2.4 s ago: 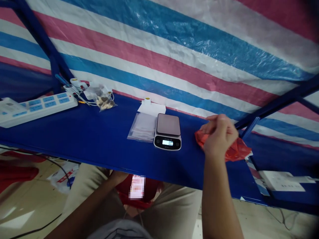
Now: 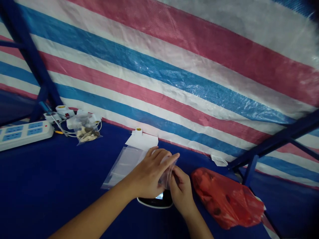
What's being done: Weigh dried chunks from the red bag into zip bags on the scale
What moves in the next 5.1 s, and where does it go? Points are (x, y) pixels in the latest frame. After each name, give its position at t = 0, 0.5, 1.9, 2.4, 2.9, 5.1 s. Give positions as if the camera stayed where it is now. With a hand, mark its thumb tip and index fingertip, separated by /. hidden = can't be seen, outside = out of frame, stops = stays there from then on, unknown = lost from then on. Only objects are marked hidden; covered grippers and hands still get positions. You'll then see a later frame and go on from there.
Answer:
clear zip bag: (163, 173) (164, 168) (161, 175) (155, 175) (154, 171) (163, 162)
left hand: (162, 180)/(180, 157) (158, 178)/(170, 148) (171, 178)/(182, 173) (170, 178)/(179, 171) (168, 175)/(173, 157) (170, 173)/(166, 147)
right hand: (169, 172)/(162, 172) (177, 167)/(172, 159) unknown

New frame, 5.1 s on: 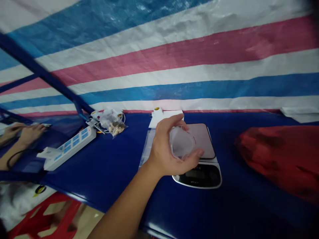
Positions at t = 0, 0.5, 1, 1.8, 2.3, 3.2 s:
clear zip bag: (181, 143) (185, 143) (171, 137) (173, 137) (162, 130) (161, 141)
bunch of dried chunks: hidden hidden hidden hidden (169, 126) (163, 147)
left hand: (204, 153)/(184, 116) (208, 156)/(191, 118) (191, 144)/(169, 111) (197, 142)/(179, 109) (185, 131)/(160, 101) (163, 139)/(155, 97)

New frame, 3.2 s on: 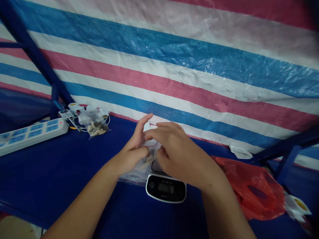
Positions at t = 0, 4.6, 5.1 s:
clear zip bag: (149, 154) (172, 164) (172, 164)
bunch of dried chunks: (147, 159) (166, 157) (166, 157)
right hand: (162, 147)/(145, 147) (239, 160)/(236, 160) outside

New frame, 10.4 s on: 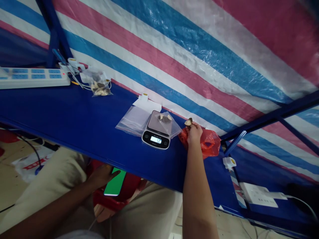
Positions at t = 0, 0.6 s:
left hand: (119, 169)/(114, 171) (107, 195)/(115, 171)

